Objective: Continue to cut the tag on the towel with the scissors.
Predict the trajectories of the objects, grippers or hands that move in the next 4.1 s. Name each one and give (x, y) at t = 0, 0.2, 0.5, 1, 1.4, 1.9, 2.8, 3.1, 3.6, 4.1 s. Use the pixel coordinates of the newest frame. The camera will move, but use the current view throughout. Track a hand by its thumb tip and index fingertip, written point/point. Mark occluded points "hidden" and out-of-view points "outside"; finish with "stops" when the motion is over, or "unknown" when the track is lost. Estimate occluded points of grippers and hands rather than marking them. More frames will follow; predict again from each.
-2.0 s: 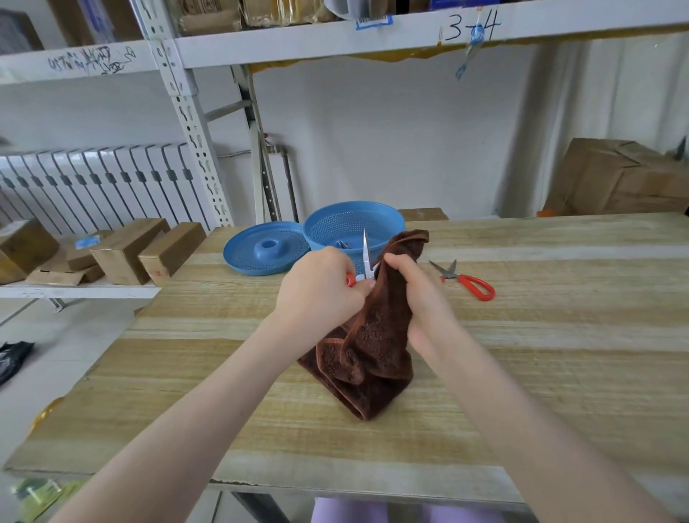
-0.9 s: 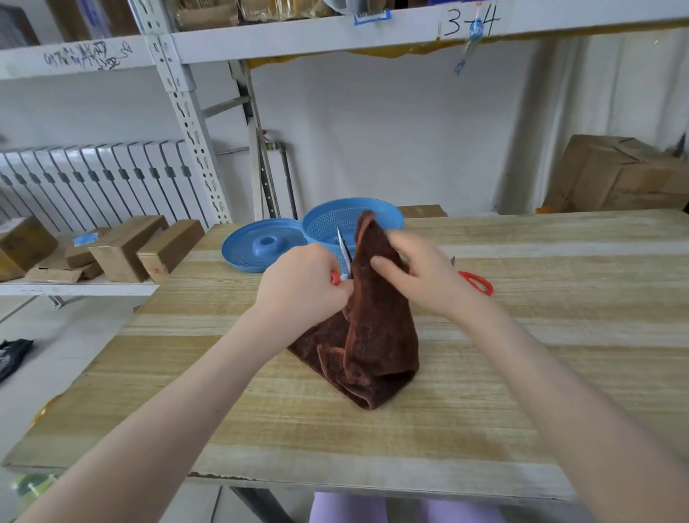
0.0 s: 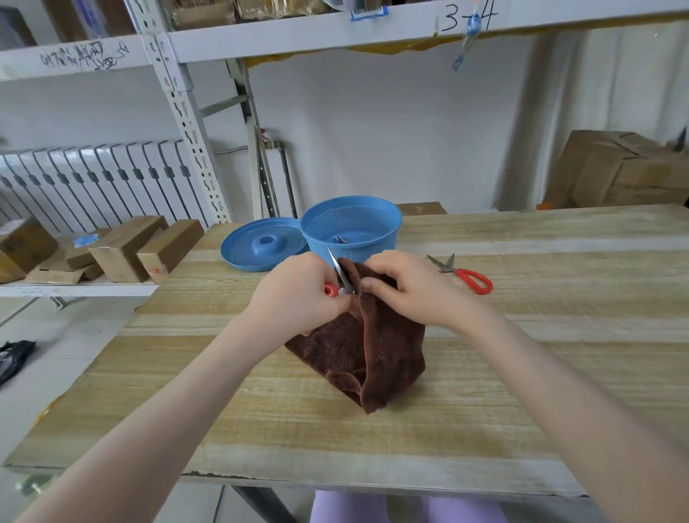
red-handled scissors: (346, 289) (350, 288) (357, 295) (362, 279) (367, 274) (362, 279) (341, 288) (349, 297) (337, 277) (357, 262)
left hand: (351, 290)/(319, 304) (359, 291)/(324, 305) (371, 298)/(333, 309) (371, 276)/(326, 292) (373, 274)/(336, 286) (370, 279)/(336, 293) (351, 290)/(316, 304) (357, 301)/(315, 312) (342, 272)/(304, 293) (366, 268)/(343, 280)
right hand: (358, 280)/(376, 287) (364, 277)/(379, 287) (381, 275)/(386, 289) (386, 278)/(370, 292) (374, 270)/(363, 274) (376, 261)/(367, 271) (362, 273)/(358, 269) (372, 280)/(374, 289) (397, 259)/(417, 237) (367, 271)/(378, 271)

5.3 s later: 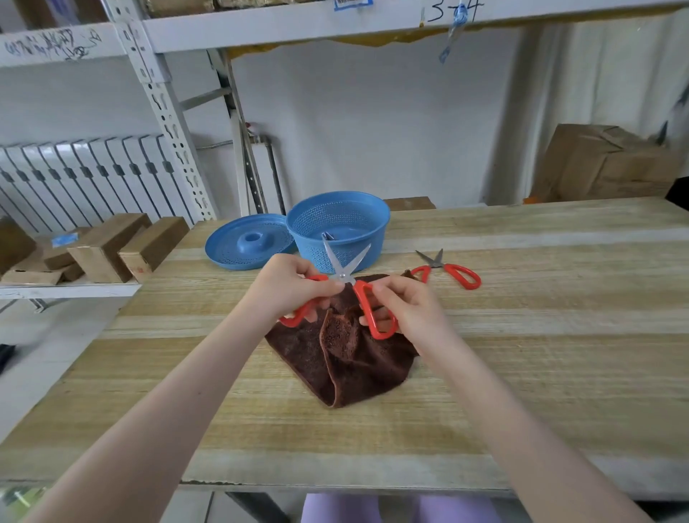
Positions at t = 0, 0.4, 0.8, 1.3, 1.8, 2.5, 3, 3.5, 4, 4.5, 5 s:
red-handled scissors: (347, 281) (340, 287) (344, 288) (347, 278) (353, 287) (362, 287) (366, 292) (369, 286) (373, 284) (367, 284) (367, 295)
brown towel: (344, 349) (349, 347) (350, 348) (372, 321) (364, 363) (362, 362) (360, 368) (363, 367) (364, 370) (362, 369) (369, 381)
left hand: (347, 284)/(326, 292) (347, 287)/(315, 310) (351, 287)/(323, 309) (350, 278)/(315, 302) (354, 289)/(325, 307) (356, 296)/(339, 317) (362, 295)/(339, 317) (369, 286)/(343, 310) (373, 283)/(343, 304) (368, 281)/(340, 302) (361, 296)/(346, 312)
right hand: (372, 285)/(361, 293) (370, 315)/(392, 309) (386, 309)/(385, 299) (443, 264)/(455, 278) (374, 306)/(359, 295) (365, 287)/(358, 294) (373, 293)/(372, 305) (376, 281)/(364, 286) (378, 274)/(372, 281) (373, 275)/(359, 274) (375, 277)/(382, 307)

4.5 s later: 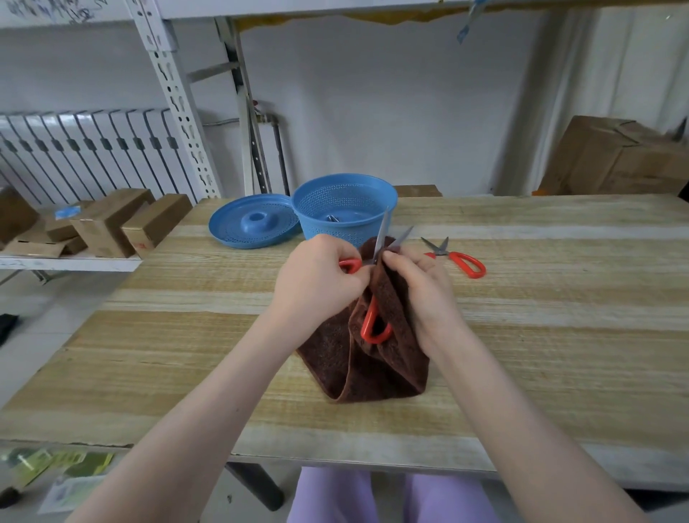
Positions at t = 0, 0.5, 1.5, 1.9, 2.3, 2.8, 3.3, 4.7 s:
red-handled scissors: (372, 264) (372, 276) (371, 271) (369, 271) (370, 278) (373, 269) (374, 267) (366, 267)
brown towel: (366, 345) (370, 358) (376, 357) (379, 357) (382, 358) (374, 354) stops
left hand: (373, 262)/(344, 281) (365, 278)/(350, 292) (365, 272)/(358, 280) (361, 272)/(351, 284) (365, 277)/(351, 289) (366, 269)/(350, 283) stops
right hand: (378, 256)/(365, 254) (380, 259)/(386, 289) (381, 253)/(378, 280) (379, 260)/(372, 270) (382, 264)/(377, 278) (389, 252)/(371, 258) (384, 268)/(369, 266) (371, 264)/(375, 272)

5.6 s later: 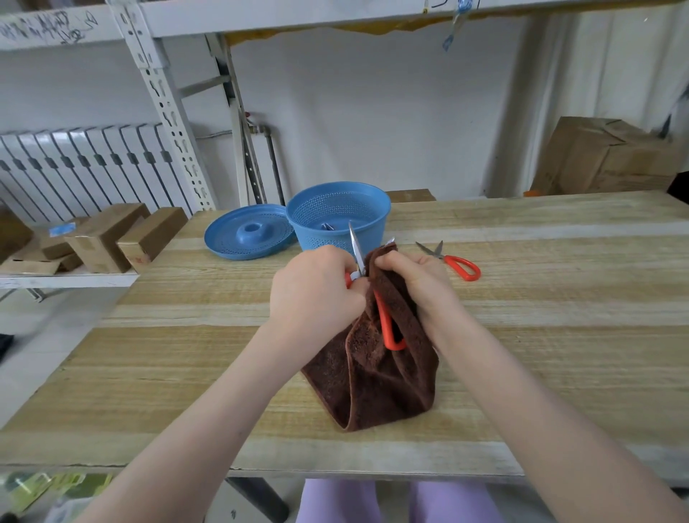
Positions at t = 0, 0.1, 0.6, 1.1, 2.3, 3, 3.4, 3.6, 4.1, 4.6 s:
red-handled scissors: (362, 275) (361, 275) (361, 271) (365, 270) (363, 265) (356, 260) (354, 265) (352, 270) stops
left hand: (362, 274)/(348, 285) (367, 272)/(347, 283) (356, 273)/(342, 287) (368, 269)/(352, 283) (364, 264)/(350, 278) (351, 258)/(338, 277) (350, 262)/(336, 280) (347, 269)/(337, 279) (352, 272)/(343, 282) (347, 268)/(338, 278)
right hand: (373, 264)/(373, 271) (376, 259)/(376, 265) (368, 267)/(363, 275) (376, 255)/(374, 263) (374, 264)/(365, 271) (363, 252)/(356, 253) (365, 249)/(363, 270) (357, 264)/(347, 266) (360, 266)/(352, 268) (360, 262)/(356, 272)

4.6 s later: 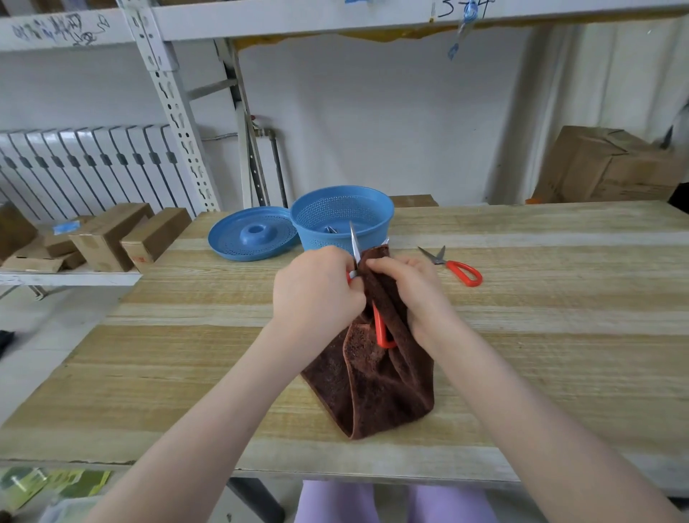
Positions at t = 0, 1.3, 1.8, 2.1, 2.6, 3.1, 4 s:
red-handled scissors: (357, 273) (358, 267) (357, 266) (356, 266) (355, 255) (354, 258) (362, 255)
left hand: (352, 271)/(343, 281) (363, 265)/(341, 281) (359, 262)/(342, 278) (359, 262)/(344, 278) (354, 252)/(337, 269) (359, 256)/(347, 268) (366, 253)/(351, 266)
right hand: (365, 265)/(361, 275) (368, 253)/(359, 263) (365, 254)/(360, 263) (364, 253)/(364, 266) (359, 244)/(352, 254) (362, 252)/(354, 255) (369, 245)/(360, 247)

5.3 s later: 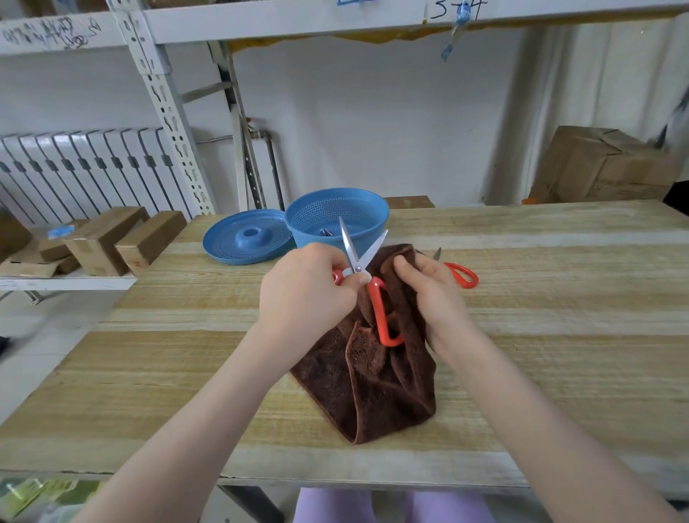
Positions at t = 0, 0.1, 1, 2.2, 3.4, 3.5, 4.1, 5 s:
red-handled scissors: (361, 275) (362, 274) (355, 276) (350, 279) (343, 279) (349, 278) (356, 284) (320, 290)
brown towel: (369, 359) (371, 356) (367, 363) (365, 364) (360, 358) (361, 361) (367, 366) (383, 342)
left hand: (366, 267)/(344, 286) (368, 265)/(345, 285) (357, 273)/(339, 287) (354, 276)/(335, 286) (347, 272)/(323, 291) (351, 273)/(332, 288) (361, 280)/(343, 290) (323, 285)/(296, 299)
right hand: (393, 258)/(378, 265) (404, 254)/(378, 259) (363, 258)/(352, 270) (359, 269)/(357, 282) (383, 262)/(358, 258) (366, 270)/(350, 269) (366, 274)/(361, 279) (415, 240)/(395, 241)

